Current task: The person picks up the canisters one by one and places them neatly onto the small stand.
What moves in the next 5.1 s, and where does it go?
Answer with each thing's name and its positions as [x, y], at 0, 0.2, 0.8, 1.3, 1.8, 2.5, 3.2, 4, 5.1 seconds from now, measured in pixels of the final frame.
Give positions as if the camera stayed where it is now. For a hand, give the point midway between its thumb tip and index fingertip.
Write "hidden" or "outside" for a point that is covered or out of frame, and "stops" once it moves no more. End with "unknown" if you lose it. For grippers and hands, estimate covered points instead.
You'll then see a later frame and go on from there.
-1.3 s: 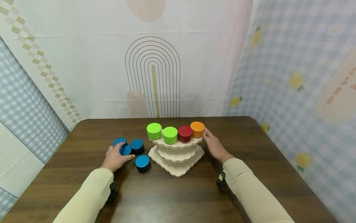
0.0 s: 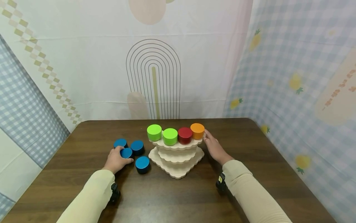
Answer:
blue round canister: [126, 154] [125, 152] [125, 146] [135, 147] [147, 150] [158, 154] [162, 152] stops
left hand: [129, 153] [127, 150] [128, 146] [137, 146] [150, 150] [161, 153] [165, 151] [166, 150] [145, 156]

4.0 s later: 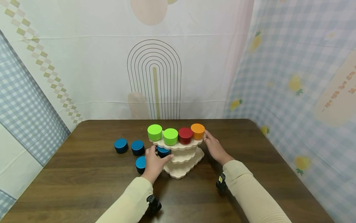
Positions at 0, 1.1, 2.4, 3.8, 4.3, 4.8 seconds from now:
blue round canister: [141, 164] [141, 164] [143, 163] [153, 162] [163, 162] [174, 163]
left hand: [166, 150] [146, 156] [145, 163] [155, 163] [165, 163] [177, 163]

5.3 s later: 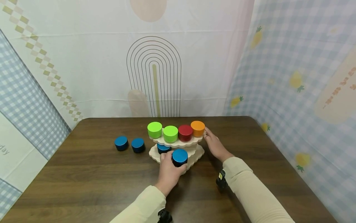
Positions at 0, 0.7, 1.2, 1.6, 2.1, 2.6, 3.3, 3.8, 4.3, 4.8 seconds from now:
blue round canister: [180, 158] [184, 156] [186, 154] [187, 152] stops
left hand: [183, 159] [186, 156] [188, 154] [186, 153] [187, 152] [184, 155] [159, 152] [138, 147] [127, 140] [123, 138]

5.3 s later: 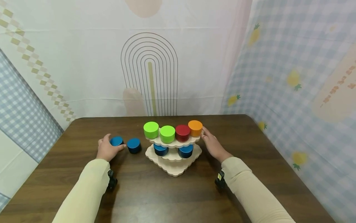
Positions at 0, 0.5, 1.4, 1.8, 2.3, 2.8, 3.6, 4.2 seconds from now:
blue round canister: [117, 142] [117, 142] [115, 142] [110, 140] [114, 139] [127, 144] [142, 156] [149, 157]
left hand: [119, 140] [118, 142] [117, 143] [112, 141] [116, 139] [129, 144] [143, 156] [151, 157]

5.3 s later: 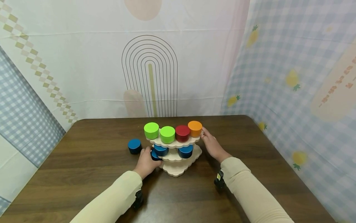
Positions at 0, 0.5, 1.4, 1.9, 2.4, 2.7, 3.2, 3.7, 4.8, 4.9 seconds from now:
blue round canister: [135, 146] [135, 146] [135, 146] [135, 145] [135, 145] [135, 145] [135, 145] [134, 147] [151, 163] [153, 165]
left hand: [158, 155] [155, 155] [140, 146] [136, 143] [136, 143] [137, 145] [137, 145] [136, 147] [153, 163] [156, 165]

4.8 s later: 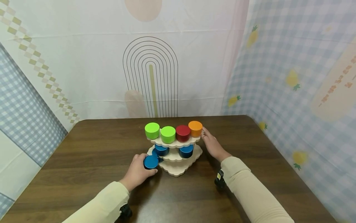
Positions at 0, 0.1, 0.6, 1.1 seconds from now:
blue round canister: [151, 163] [154, 165] [166, 171] [172, 171]
left hand: [154, 163] [156, 165] [169, 171] [175, 172]

